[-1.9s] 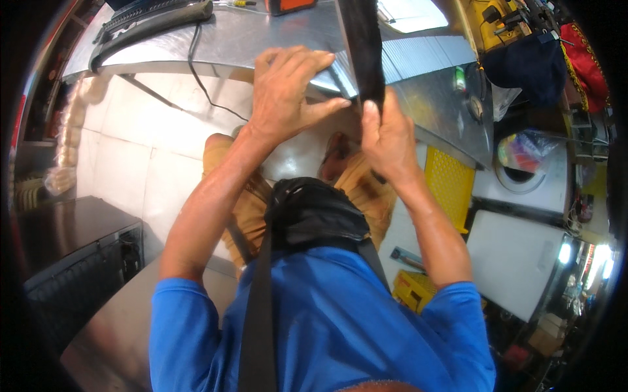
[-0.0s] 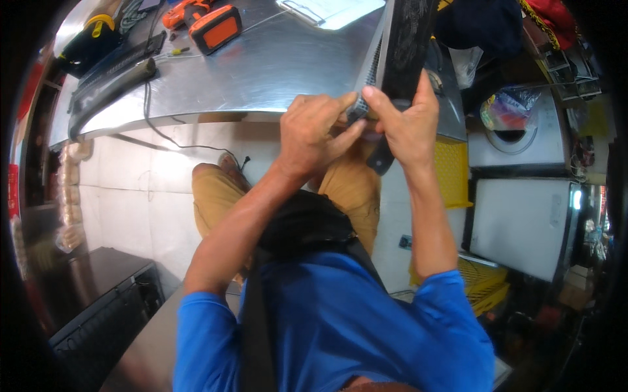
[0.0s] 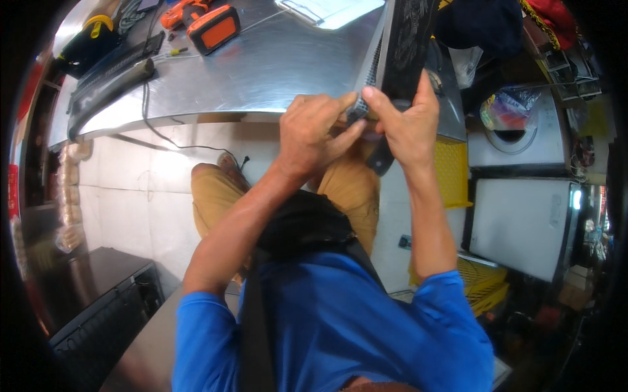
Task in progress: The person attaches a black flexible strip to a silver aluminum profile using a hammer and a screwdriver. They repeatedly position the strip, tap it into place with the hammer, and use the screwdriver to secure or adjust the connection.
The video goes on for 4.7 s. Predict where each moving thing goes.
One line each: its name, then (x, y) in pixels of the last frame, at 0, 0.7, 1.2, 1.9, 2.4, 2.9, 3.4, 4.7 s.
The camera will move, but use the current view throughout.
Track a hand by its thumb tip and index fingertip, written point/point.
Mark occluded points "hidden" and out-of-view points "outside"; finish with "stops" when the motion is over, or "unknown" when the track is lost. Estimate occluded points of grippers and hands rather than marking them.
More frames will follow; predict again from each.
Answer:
black-handled cleaver: (403, 71) (419, 94) (437, 121) (434, 135) (440, 131) (435, 131) (441, 133) (412, 129)
ribbed silver aluminum profile: (371, 59) (378, 62) (395, 70) (390, 93) (399, 91) (400, 92) (404, 88) (390, 83)
left hand: (356, 125)/(354, 97) (347, 134)/(373, 119) (386, 117)/(390, 101) (419, 66)/(414, 61) (422, 66)/(419, 61) (422, 67)/(420, 62) (424, 60)/(417, 53) (419, 77)/(411, 72)
right hand: (366, 86)/(384, 67) (385, 114)/(404, 93) (419, 141)/(421, 140) (408, 147)/(415, 145) (413, 147)/(425, 141) (411, 150)/(425, 141) (410, 147)/(427, 145) (402, 162)/(382, 182)

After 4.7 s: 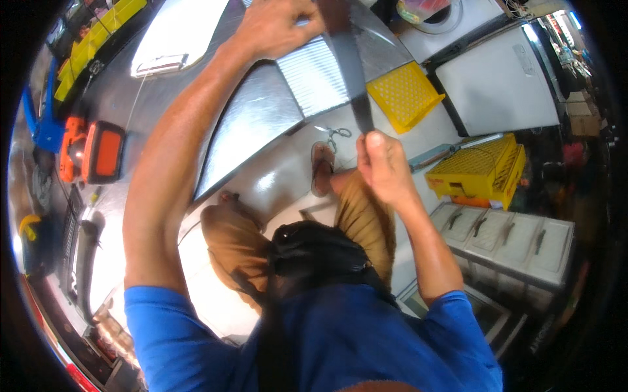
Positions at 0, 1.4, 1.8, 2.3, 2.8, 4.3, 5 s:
black-handled cleaver: (355, 86) (343, 86) (347, 88) (356, 85) (349, 92) (354, 88) (396, 87)
ribbed silver aluminum profile: (299, 54) (309, 62) (312, 59) (318, 56) (314, 59) (315, 60) (323, 54)
left hand: (325, 28)/(313, 27) (320, 30)/(339, 14) (323, 28)/(337, 8) (324, 21)/(321, 9) (325, 24)/(317, 13) (319, 20)/(311, 16) (329, 23)/(319, 24)
right hand: (368, 131)/(361, 155) (360, 125)/(336, 145) (361, 135)/(340, 148) (344, 130)/(356, 114) (343, 135)/(359, 124) (347, 130)/(363, 114) (377, 131)/(384, 116)

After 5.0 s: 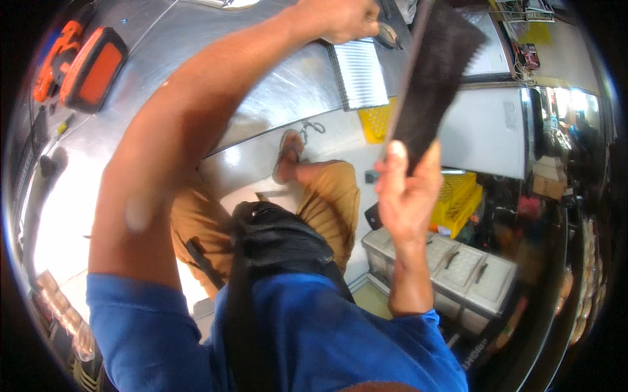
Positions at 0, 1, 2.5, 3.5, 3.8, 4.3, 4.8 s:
black-handled cleaver: (423, 110) (405, 105) (399, 142) (414, 81) (273, 198) (154, 222) (185, 215)
ribbed silver aluminum profile: (355, 51) (355, 37) (353, 23) (361, 4) outside outside outside
left hand: (371, 25)/(360, 21) (328, 96)/(376, 59) (311, 69)/(383, 37) (397, 187)/(374, 121) (293, 253)/(268, 226) (200, 297)/(172, 275) (195, 300)/(178, 282)
right hand: (395, 141)/(402, 129) (383, 100)/(390, 95) (385, 175)/(383, 158) (430, 100)/(416, 55) (341, 24)/(313, 5) (276, 45)/(254, 18) (262, 51)/(243, 20)

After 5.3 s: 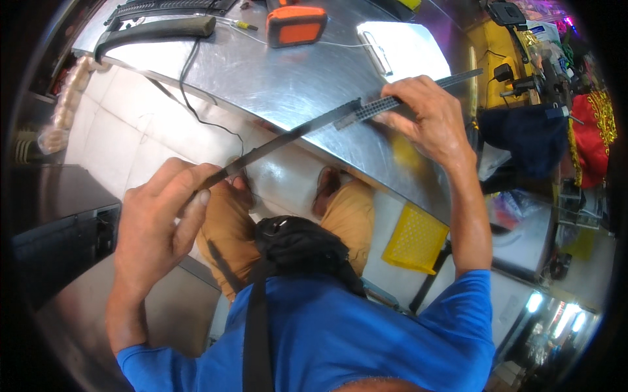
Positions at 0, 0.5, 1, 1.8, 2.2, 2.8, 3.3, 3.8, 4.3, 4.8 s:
black-handled cleaver: (265, 150) (267, 155) (263, 151) (253, 152) (258, 153) (265, 155) (276, 160) (282, 159) (284, 164) (292, 171)
ribbed silver aluminum profile: (412, 94) (414, 96) (416, 95) (428, 106) stops
claw hammer: (151, 32) (151, 32) (151, 32) (151, 32) (141, 32) (465, 24) (520, 115) (490, 163) (508, 166) (505, 175)
left hand: (199, 195)/(210, 170) (202, 202)/(213, 175) (195, 195)/(207, 169) (209, 200)/(213, 168) (205, 192)/(206, 165) (209, 194)/(224, 164) (217, 204)/(226, 173) (218, 200)/(232, 170) (225, 203)/(235, 169) (230, 208)/(243, 176)
right hand: (380, 120)/(386, 94) (379, 122)/(387, 95) (379, 119)/(386, 93) outside (172, 40)/(183, 33) outside (501, 83)/(486, 75) (478, 194)/(483, 175) (493, 198)/(492, 185) (493, 205)/(494, 195)

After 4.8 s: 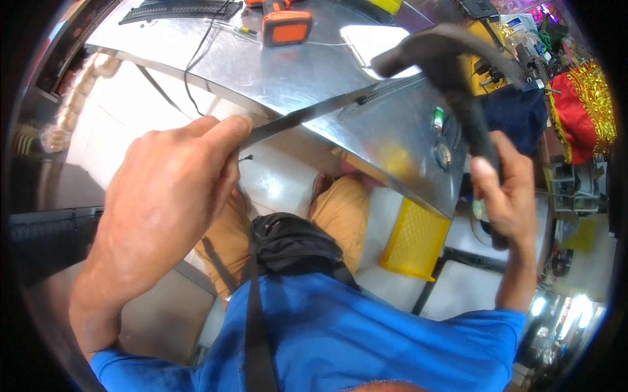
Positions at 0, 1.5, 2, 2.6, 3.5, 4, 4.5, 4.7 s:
black-handled cleaver: (278, 125) (292, 123) (298, 123) (301, 123) (309, 129) (306, 115) stops
claw hammer: (473, 122) (482, 133) (478, 132) (471, 141) (453, 143) (501, 134) (488, 134) (465, 140)
left hand: (222, 156)/(236, 128) (234, 155)/(249, 129) (237, 150)/(252, 125) (237, 152)/(257, 128) (251, 154)/(271, 133) (245, 139)/(266, 117) stops
right hand: (471, 160)/(474, 158) (472, 159)/(476, 166) (477, 152)/(480, 166) (468, 159)/(475, 167) (453, 152)/(461, 159) (488, 153)/(487, 159) (476, 145)/(480, 157) (462, 145)/(472, 158)

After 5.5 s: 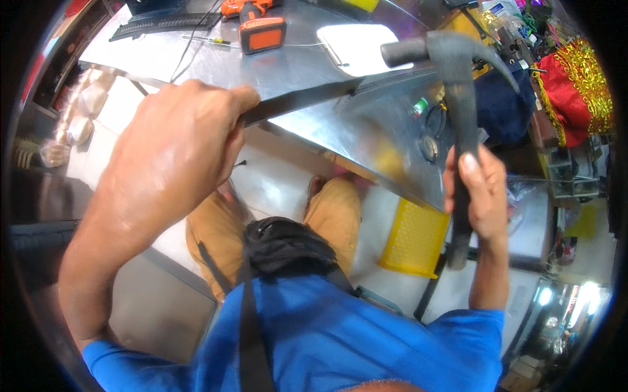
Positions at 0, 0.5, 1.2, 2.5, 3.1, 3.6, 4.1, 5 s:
black-handled cleaver: (280, 104) (284, 120) (285, 139) (197, 154) (200, 188) (175, 188) (237, 126) (407, 161)
ribbed silver aluminum profile: (402, 79) (402, 79) (388, 83) (337, 107) (332, 106) (323, 106) (312, 120) (338, 137)
claw hammer: (464, 132) (404, 177) (411, 189) stops
left hand: (226, 123)/(239, 106) (233, 149)/(242, 130) (248, 172)/(251, 157) (171, 157)/(151, 171) (176, 210)/(170, 230) (145, 220)/(150, 221) (236, 153)/(258, 150) (344, 187)/(339, 159)
right hand: (464, 153)/(449, 167) (400, 178)/(411, 179) (358, 109)/(361, 84) (295, 121)/(300, 108) (284, 118)/(287, 111) (274, 117)/(285, 110) (302, 222)/(301, 186) (344, 198)/(355, 199)

